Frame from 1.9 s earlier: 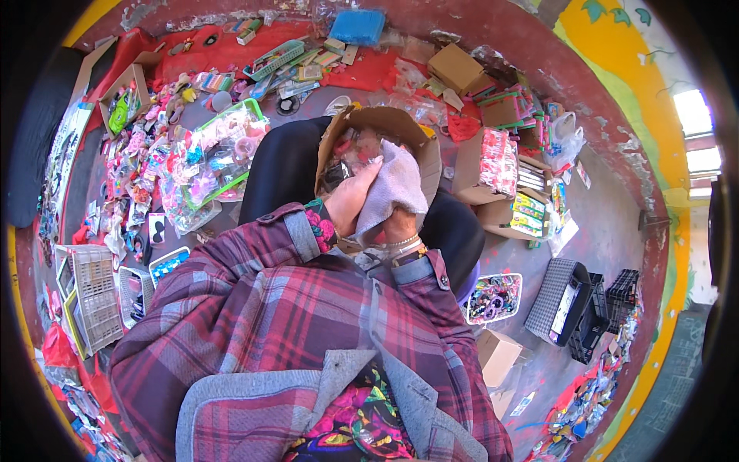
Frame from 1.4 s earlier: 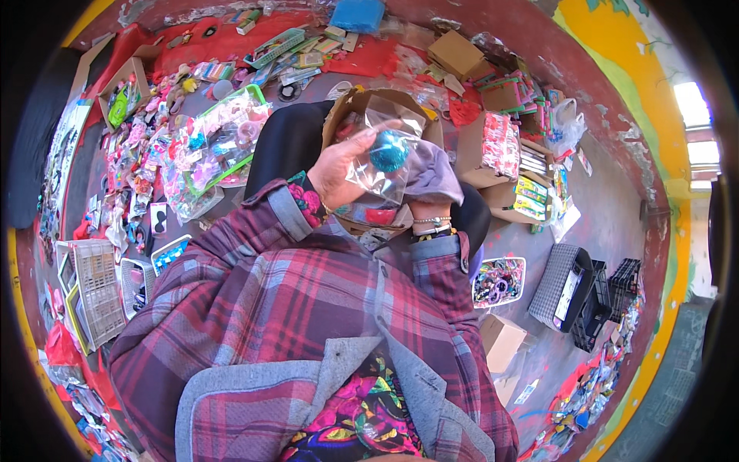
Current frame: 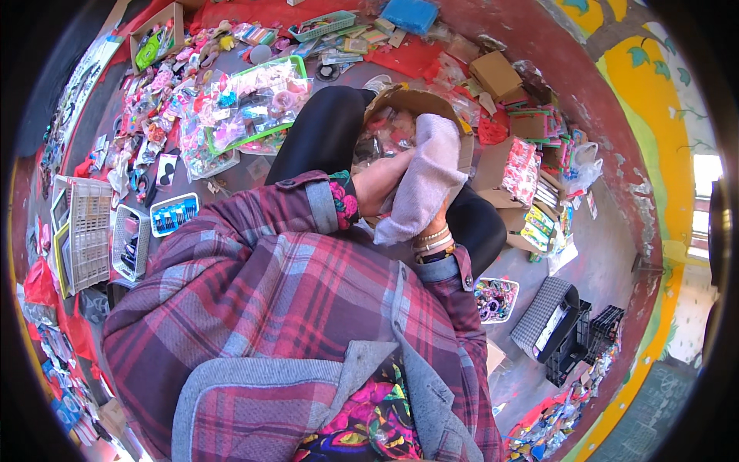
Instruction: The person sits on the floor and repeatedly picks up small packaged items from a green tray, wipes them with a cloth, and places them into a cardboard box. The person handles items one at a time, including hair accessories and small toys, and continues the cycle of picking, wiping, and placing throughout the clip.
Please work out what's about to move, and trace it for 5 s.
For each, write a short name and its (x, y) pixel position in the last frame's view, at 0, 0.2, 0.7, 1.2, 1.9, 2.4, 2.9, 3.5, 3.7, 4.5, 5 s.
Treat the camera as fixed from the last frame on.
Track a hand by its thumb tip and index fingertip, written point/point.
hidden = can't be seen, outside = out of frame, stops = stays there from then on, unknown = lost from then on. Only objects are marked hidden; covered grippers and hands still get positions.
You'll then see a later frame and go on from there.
lavender cloth: (427, 176) (439, 167) (460, 179) (448, 186) (501, 190) (499, 187) (498, 162) (499, 179) (492, 177) (457, 185) (443, 197)
blue hair ornament in clear packet: hidden (404, 184) (307, 106) (227, 100) (242, 105) (254, 108) stops
bunny hair accessory in clear packet: hidden hidden hidden hidden hidden hidden hidden (418, 133) (426, 137) (427, 191) (429, 173)
left hand: (421, 150)/(440, 167) (417, 156)/(437, 172) (281, 80)/(326, 79) (217, 99)/(219, 104) (267, 47)/(275, 40) (390, 119)/(391, 124) (400, 126)/(398, 126) (412, 120)/(422, 120) (418, 122)/(432, 124) (437, 166)/(451, 173) (428, 144)/(420, 128)
right hand: (402, 183)/(407, 168) (426, 165)/(427, 156) (451, 168)/(455, 156) (437, 178)/(446, 161) (477, 175)/(493, 156) (483, 166)/(505, 159) (492, 141)/(512, 145) (486, 160)/(490, 156) (487, 160)/(493, 149) (460, 161)/(450, 149) (419, 169)/(452, 137)

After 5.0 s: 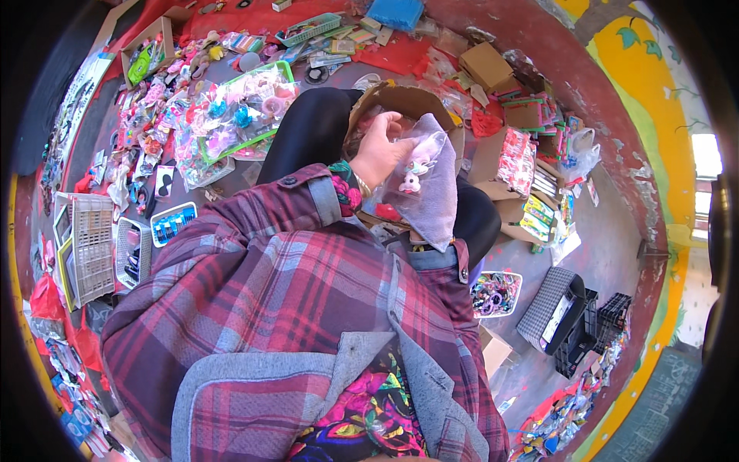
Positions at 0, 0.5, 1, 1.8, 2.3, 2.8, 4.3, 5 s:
lavender cloth: (430, 191) (427, 192) (434, 172) (442, 188) (433, 181) (486, 179) (490, 180) (431, 182)
bunny hair accessory in clear packet: (416, 167) (407, 149) (401, 171) (229, 108) hidden hidden hidden hidden
pink and white hair accessory packet: hidden hidden hidden hidden hidden hidden (424, 133) (413, 172)
left hand: (413, 138)/(406, 123) (400, 121)/(429, 126) (407, 146)/(432, 148) (222, 96)/(226, 88) (272, 86)/(248, 75) (349, 45)/(348, 37) (409, 139)/(423, 132) (417, 192)/(442, 163)
right hand: (402, 164)/(435, 130) (409, 156)/(426, 129) (416, 159)/(418, 139) (421, 182)/(439, 157) (414, 171)/(425, 155) (466, 172)/(490, 152) (479, 171)/(496, 158) (412, 172)/(419, 155)

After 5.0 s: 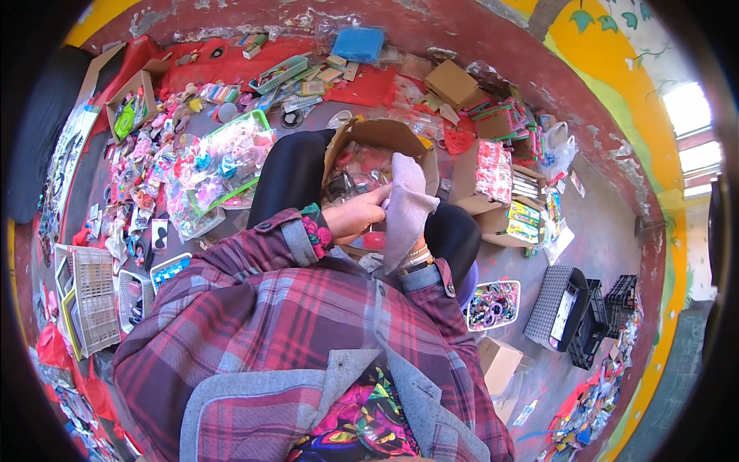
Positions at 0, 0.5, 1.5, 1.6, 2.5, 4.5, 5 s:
lavender cloth: (406, 208) (423, 215) (386, 205) (392, 205) (417, 209) (404, 203) (403, 202)
pink and white hair accessory packet: (387, 201) (385, 187) (360, 190) (367, 183) (200, 161) hidden hidden
left hand: (393, 219)/(413, 188) (358, 200)/(392, 175) (361, 164)/(385, 159) (369, 176)/(389, 168) (201, 157)/(200, 147) (250, 110)/(253, 111) (247, 102)/(247, 102)
right hand: (388, 201)/(391, 184) (399, 193)/(408, 173) (362, 214)/(372, 181) (366, 213)/(369, 187) (400, 207)/(413, 183) (394, 202)/(401, 179) (392, 202)/(398, 176)

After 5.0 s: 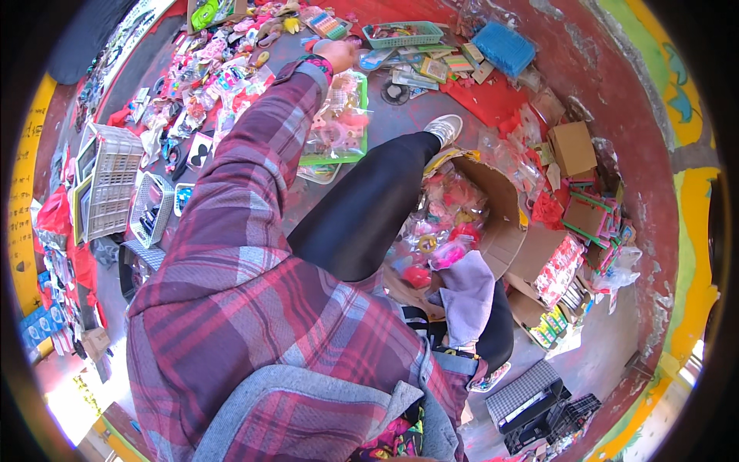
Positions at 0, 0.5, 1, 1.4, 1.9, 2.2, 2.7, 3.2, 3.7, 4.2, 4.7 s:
left hand: (351, 57)/(352, 56) (343, 93)/(337, 87) (346, 95)/(341, 88) (345, 83)/(337, 80) (316, 95)/(321, 78) (319, 90)/(320, 81) (315, 84)/(300, 78) (312, 113)/(311, 109) (311, 95)/(299, 90) (328, 108)/(322, 86) (324, 104)/(324, 82)

